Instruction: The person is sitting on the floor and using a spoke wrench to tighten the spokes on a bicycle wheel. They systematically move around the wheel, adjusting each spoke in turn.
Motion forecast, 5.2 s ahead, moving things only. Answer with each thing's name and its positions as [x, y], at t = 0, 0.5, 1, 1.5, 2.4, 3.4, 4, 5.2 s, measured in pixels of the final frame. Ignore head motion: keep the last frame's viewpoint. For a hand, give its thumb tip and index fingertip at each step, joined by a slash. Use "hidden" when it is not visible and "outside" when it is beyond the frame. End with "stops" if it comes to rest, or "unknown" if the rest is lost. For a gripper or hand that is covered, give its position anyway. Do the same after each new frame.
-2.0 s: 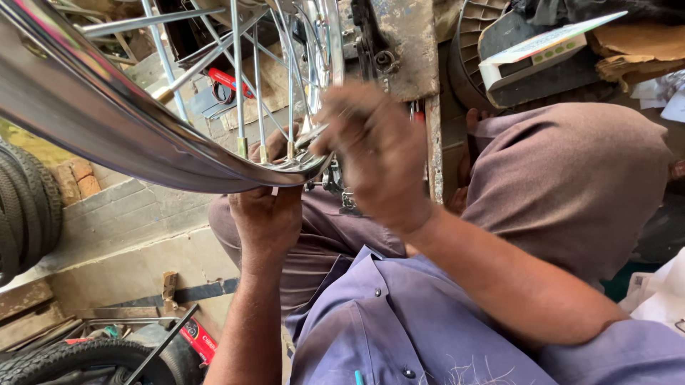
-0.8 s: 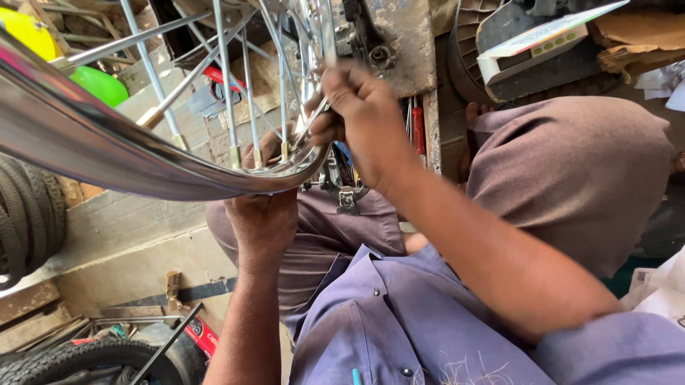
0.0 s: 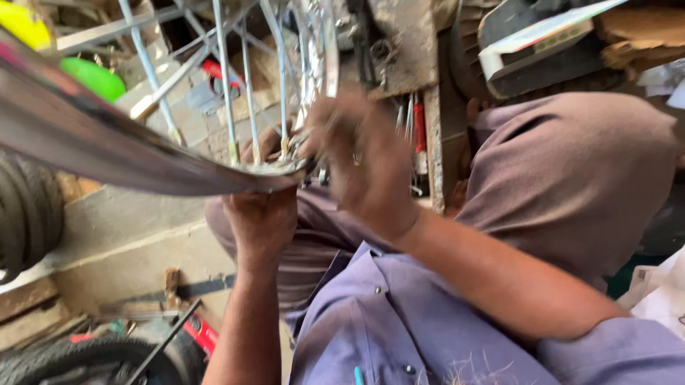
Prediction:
small metal spoke wrench: [306, 137] [310, 130] [307, 133] [300, 139] [323, 113] [313, 123] hidden [315, 113]
right hand: [336, 130]/[321, 109] [340, 121]/[330, 97] [333, 118]/[331, 93] [326, 125]/[321, 106] [344, 103]/[341, 88] [330, 116]/[329, 99] [306, 139]/[302, 125] [355, 64]/[344, 62]

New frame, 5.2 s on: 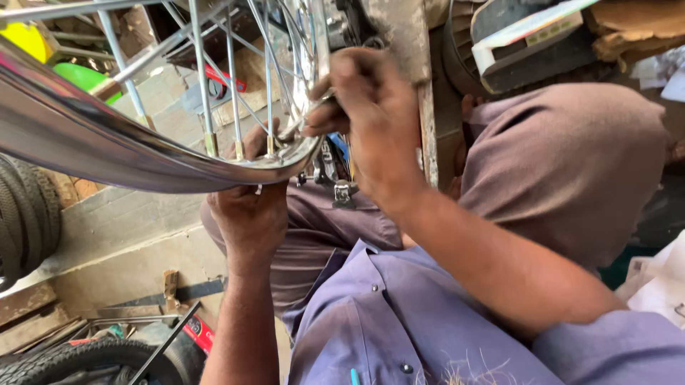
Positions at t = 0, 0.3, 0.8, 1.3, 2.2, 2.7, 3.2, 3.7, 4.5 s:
chrome spoked wheel: [185, 98] [182, 101] [182, 100] [180, 100] [179, 101] [179, 100] [180, 99] [173, 97] [167, 91]
small metal spoke wrench: [307, 110] [287, 134] hidden hidden hidden [288, 138] [294, 131] [351, 60] [352, 78]
left hand: [291, 160]/[267, 128] [279, 159]/[260, 125] [282, 159]/[258, 126] [277, 159]/[253, 126] [274, 160]/[263, 146] [277, 157]/[250, 128] [282, 163]/[256, 128] [239, 161]/[248, 97] [277, 131]/[282, 111]
right hand: [346, 60]/[335, 59] [311, 102]/[302, 97] [303, 108]/[295, 105] [289, 117]/[289, 103] [295, 162]/[294, 137] [310, 130]/[305, 110] [298, 131]/[300, 110] [372, 33]/[356, 30] [372, 42]/[363, 31]

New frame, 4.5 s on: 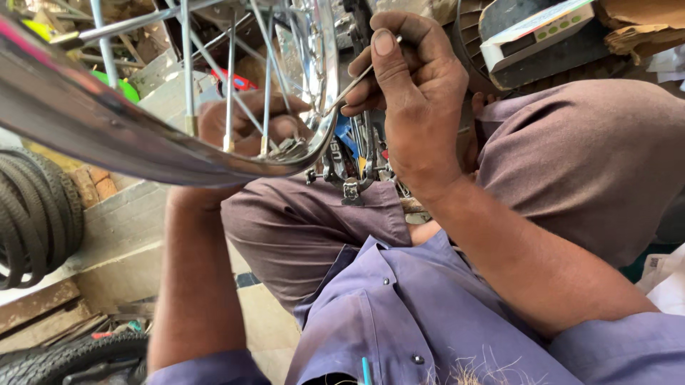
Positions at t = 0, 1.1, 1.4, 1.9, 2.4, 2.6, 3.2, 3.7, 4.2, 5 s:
chrome spoked wheel: [184, 93] [187, 83] [190, 89] [190, 91] [193, 88] [193, 89] [194, 88] [195, 91] [203, 96] [222, 80]
small metal spoke wrench: [361, 77] [321, 100] [324, 103] [335, 93] [330, 92] [315, 125] [321, 135] [315, 121] [325, 112] [332, 103]
left hand: [288, 131]/[293, 111] [293, 153]/[286, 123] [291, 153]/[284, 123] [294, 155]/[286, 127] [296, 154]/[287, 124] [296, 153]/[288, 122] [295, 153]/[287, 123] [297, 153]/[290, 123] [298, 153]/[297, 134] [311, 145]/[307, 117]
right hand: [380, 41]/[370, 31] [326, 69]/[316, 59] [343, 99]/[339, 85] [351, 70]/[352, 46] [343, 56]/[340, 41] [327, 118]/[333, 103] [310, 151]/[311, 141] [322, 110]/[328, 94] [338, 109]/[340, 93] [338, 63]/[328, 67]

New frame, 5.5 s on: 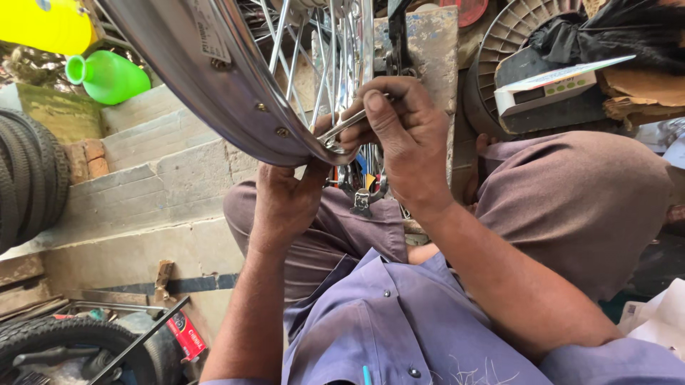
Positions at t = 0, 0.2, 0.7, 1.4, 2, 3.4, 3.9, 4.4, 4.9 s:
chrome spoked wheel: [257, 75] [252, 81] [244, 81] [242, 80] [241, 80] [243, 82] [241, 86] stops
small metal spoke wrench: [353, 119] [354, 124] [363, 139] [354, 117] [360, 115] [354, 112] stops
left hand: [328, 151]/[326, 123] [328, 154]/[331, 128] [323, 153]/[323, 128] [321, 157]/[323, 137] [322, 155]/[320, 125] [316, 159]/[312, 150] [321, 154]/[320, 130] [321, 156]/[317, 150] [322, 155]/[320, 127]
right hand: [374, 97]/[364, 93] [380, 113]/[379, 101] [353, 146]/[343, 139] [371, 91]/[361, 86] [383, 84]/[375, 74] [369, 81]/[359, 76] stops

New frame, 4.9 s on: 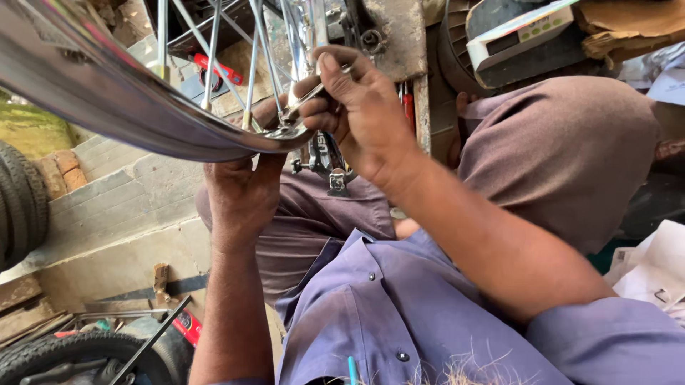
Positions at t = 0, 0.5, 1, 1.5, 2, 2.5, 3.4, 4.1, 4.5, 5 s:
small metal spoke wrench: [316, 90] [315, 84] [312, 103] [315, 113] [307, 111] [329, 85] [321, 91] [310, 86] [347, 47] [346, 55]
left hand: [290, 139]/[282, 109] [286, 141]/[275, 110] [287, 139]/[279, 110] [287, 135]/[280, 110] [284, 136]/[281, 110] [287, 138]/[280, 107] [282, 138]/[282, 128] [287, 145]/[277, 114] [243, 129]/[227, 94] [268, 107]/[284, 96]
right hand: [328, 49]/[314, 46] [324, 46]/[309, 41] [316, 86]/[314, 75] [295, 133]/[298, 117] [324, 108]/[322, 101] [336, 72]/[334, 68] [335, 41]/[320, 38] [325, 40]/[301, 35] [365, 12]/[355, 16] [370, 14]/[355, 7]

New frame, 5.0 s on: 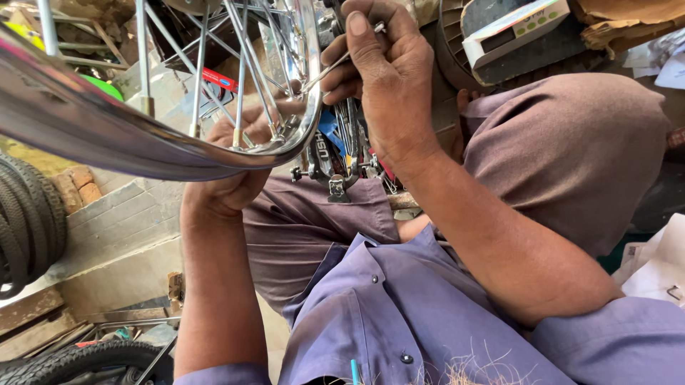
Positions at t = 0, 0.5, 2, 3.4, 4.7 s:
chrome spoked wheel: [177, 88] [180, 94] [188, 97] stops
small metal spoke wrench: [338, 62] [333, 70] [302, 99] [323, 75] [318, 85]
left hand: [265, 117]/[281, 105] [282, 104]/[292, 102] [274, 102]/[287, 98] [266, 92]/[287, 97] [272, 91]/[286, 72]
right hand: [359, 21]/[344, 15] [339, 36]/[333, 32] [288, 103]/[289, 90] [329, 53]/[322, 53] [325, 49]/[313, 51]

